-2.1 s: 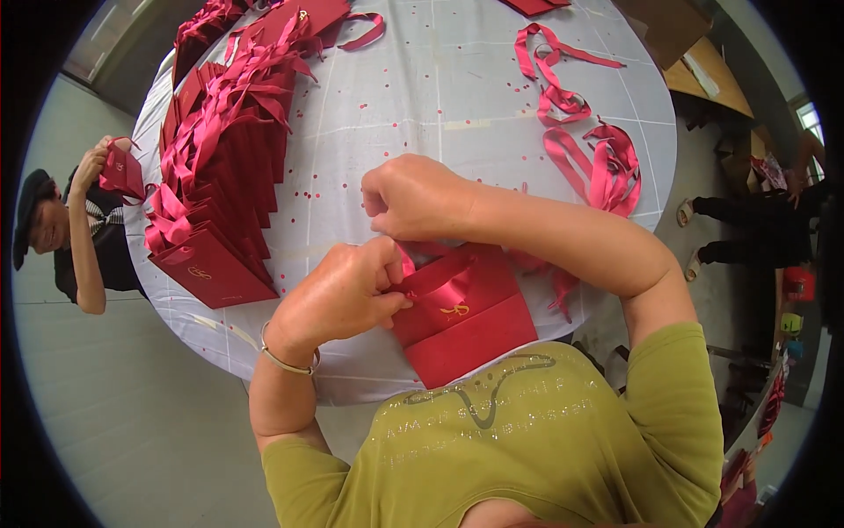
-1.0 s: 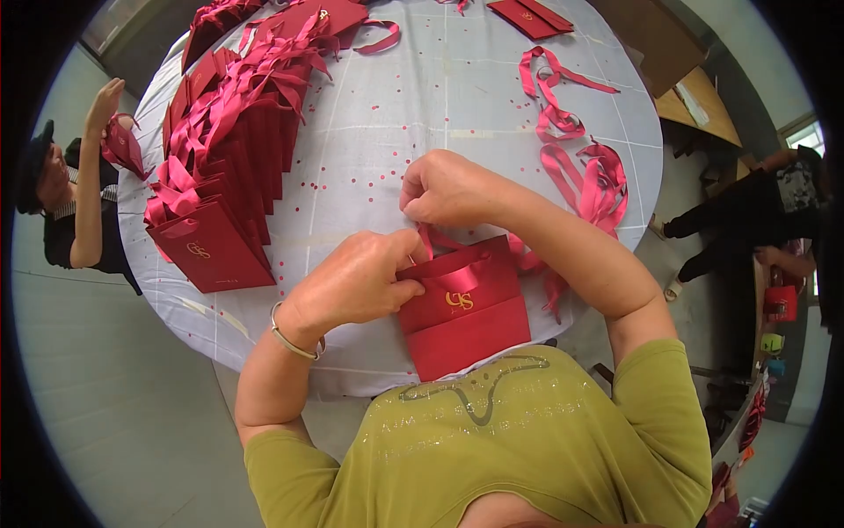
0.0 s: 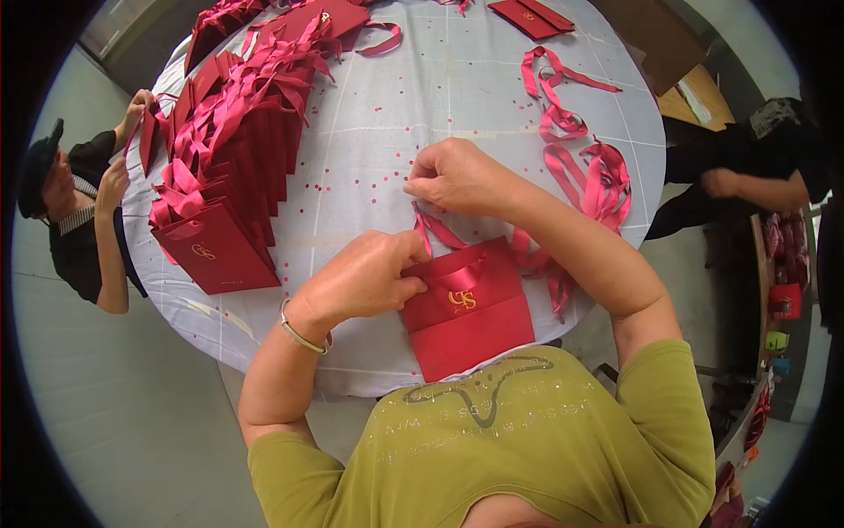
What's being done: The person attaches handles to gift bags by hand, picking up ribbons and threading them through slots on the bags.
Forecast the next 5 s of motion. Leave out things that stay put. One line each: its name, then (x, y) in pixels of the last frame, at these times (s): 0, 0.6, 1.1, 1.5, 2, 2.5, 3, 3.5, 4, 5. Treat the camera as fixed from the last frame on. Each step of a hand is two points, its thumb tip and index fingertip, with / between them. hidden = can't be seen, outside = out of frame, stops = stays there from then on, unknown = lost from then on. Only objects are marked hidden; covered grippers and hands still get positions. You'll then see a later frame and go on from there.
red paper gift bag: (466, 309) (467, 309) (466, 312) (468, 312) (468, 313) (467, 313) (472, 313) (478, 313) (471, 312) (504, 181)
pink satin ribbon: (439, 234) (441, 236) (439, 234) (441, 238) (441, 236) (444, 243) (446, 233) (448, 219) (455, 226) (436, 165)
left hand: (415, 286)/(414, 268) (413, 287)/(414, 269) (412, 287)/(415, 268) (414, 287)/(413, 270) (414, 290)/(413, 272) (412, 289)/(413, 271) (418, 287)/(419, 268) (426, 295)/(429, 273) (423, 281)/(419, 271) (367, 221)/(372, 214)
right hand: (410, 193)/(418, 190) (419, 219)/(430, 212) (424, 204)/(429, 198) (418, 215)/(429, 213) (418, 207)/(415, 206) (420, 210)/(418, 204) (416, 206)/(416, 206) (421, 167)/(417, 167) (485, 195)/(484, 177) (558, 193)/(552, 198)

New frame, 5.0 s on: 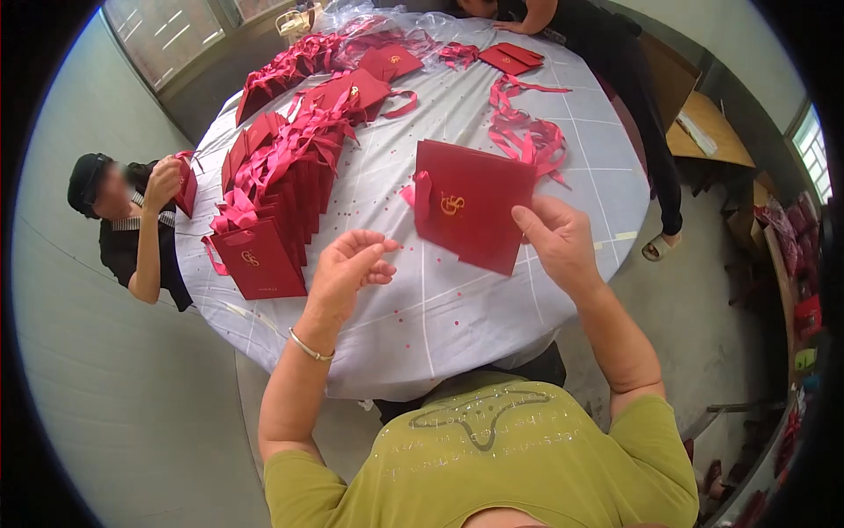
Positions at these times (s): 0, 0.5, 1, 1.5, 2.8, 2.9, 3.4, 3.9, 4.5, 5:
red paper gift bag: (472, 206) (431, 267) (432, 293) (436, 295) (437, 310) stops
pink satin ribbon: (419, 195) (398, 218) stops
pink satin ribbon: (479, 183) (479, 183) (475, 186) (482, 191) (477, 205) (478, 206) (478, 206) (484, 213) (452, 258) (470, 259)
left hand: (376, 241)/(381, 238) (370, 271)/(364, 282) (427, 271)/(416, 250) (431, 276)/(420, 247) (428, 274)/(427, 272) (427, 273)/(428, 272) (430, 271)/(426, 271) (434, 273)/(432, 273) (447, 273)/(431, 270) (446, 278)/(431, 270)
right hand: (514, 211)/(512, 216) (453, 320)/(437, 301) (480, 191)/(484, 189) (465, 169)/(477, 170) (454, 263)/(453, 256) (456, 264)/(455, 257) (458, 265)/(454, 259) (453, 275)/(453, 269) (444, 253)/(441, 254) (444, 269)/(439, 263)

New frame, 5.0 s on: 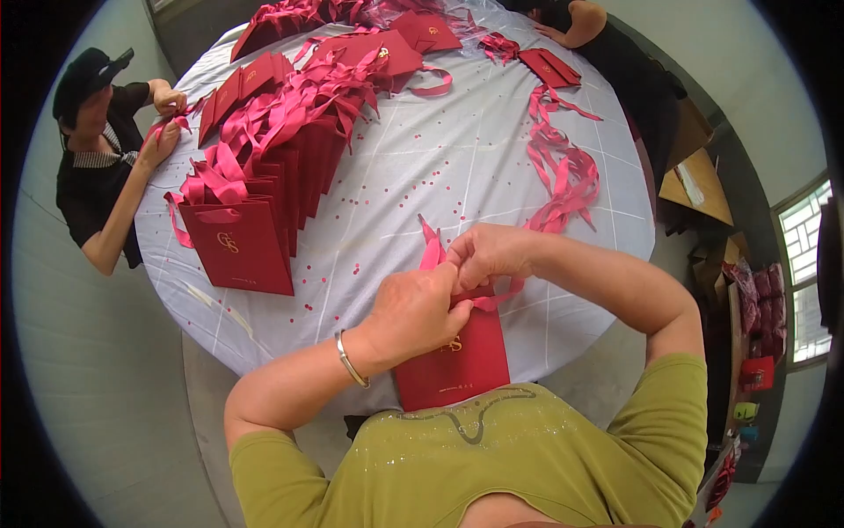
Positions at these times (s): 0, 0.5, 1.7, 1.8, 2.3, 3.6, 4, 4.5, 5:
pink satin ribbon: (501, 296) (499, 297) (497, 303) (499, 303) (499, 306) (480, 294) (492, 281) (484, 285) (483, 281)
right hand: (460, 293)/(454, 285) (461, 274)/(460, 273) (470, 284)/(464, 282) (463, 289)/(459, 287) (456, 296)/(449, 288) (464, 258)/(466, 248) (428, 220)/(440, 223) (427, 213)/(437, 213) (437, 215)/(443, 217)

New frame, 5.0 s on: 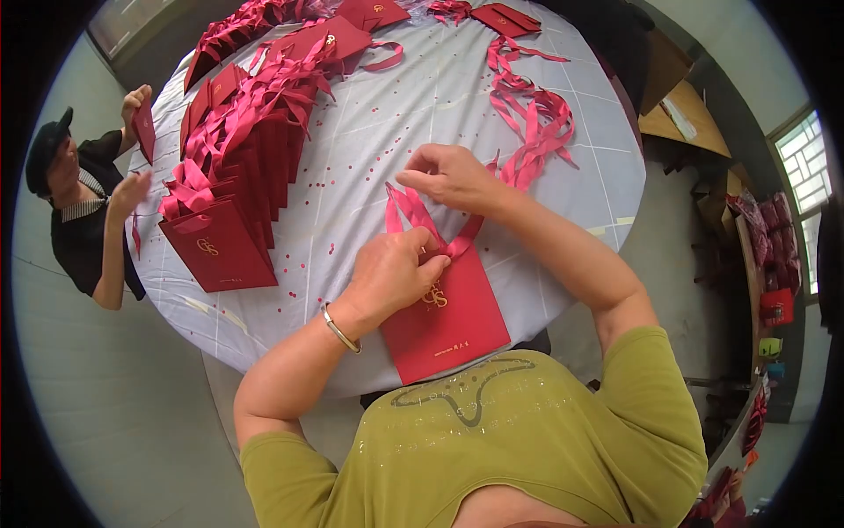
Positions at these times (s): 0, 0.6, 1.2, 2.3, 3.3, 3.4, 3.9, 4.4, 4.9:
red paper gift bag: (440, 313) (444, 310) (444, 310) (455, 289) (465, 297) stops
pink satin ribbon: (466, 238) (470, 252) (484, 211) (465, 218) (455, 246) (450, 250) (435, 259) (430, 265) (474, 275)
left hand: (442, 260)/(428, 255) (441, 256)/(427, 255) (443, 255)/(430, 255) (408, 253)/(420, 249) (417, 261)/(424, 263) (416, 262)/(423, 264) (417, 261)/(424, 266) (410, 268)/(421, 272) (430, 286)/(429, 263)
right hand: (405, 180)/(413, 181) (489, 258)/(489, 242) (525, 210)/(507, 179) (464, 226)/(459, 217) (453, 264)/(445, 252) (448, 269)/(442, 258) (443, 267)/(438, 261) (441, 269)/(437, 263) (430, 242)/(423, 241)

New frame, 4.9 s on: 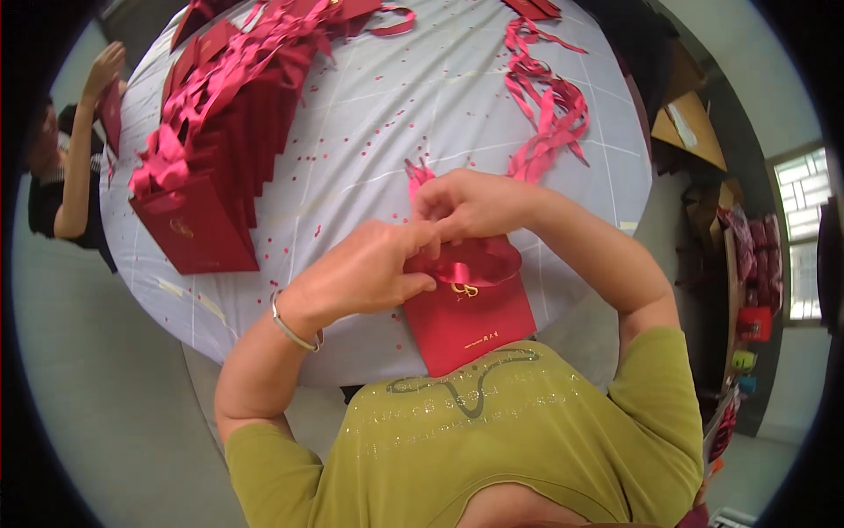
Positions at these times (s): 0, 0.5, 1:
left hand: (427, 282)/(428, 258) (424, 301)/(429, 263) (421, 286)/(418, 274)
right hand: (430, 232)/(421, 230) (422, 259)/(404, 256) (412, 263)/(394, 259)

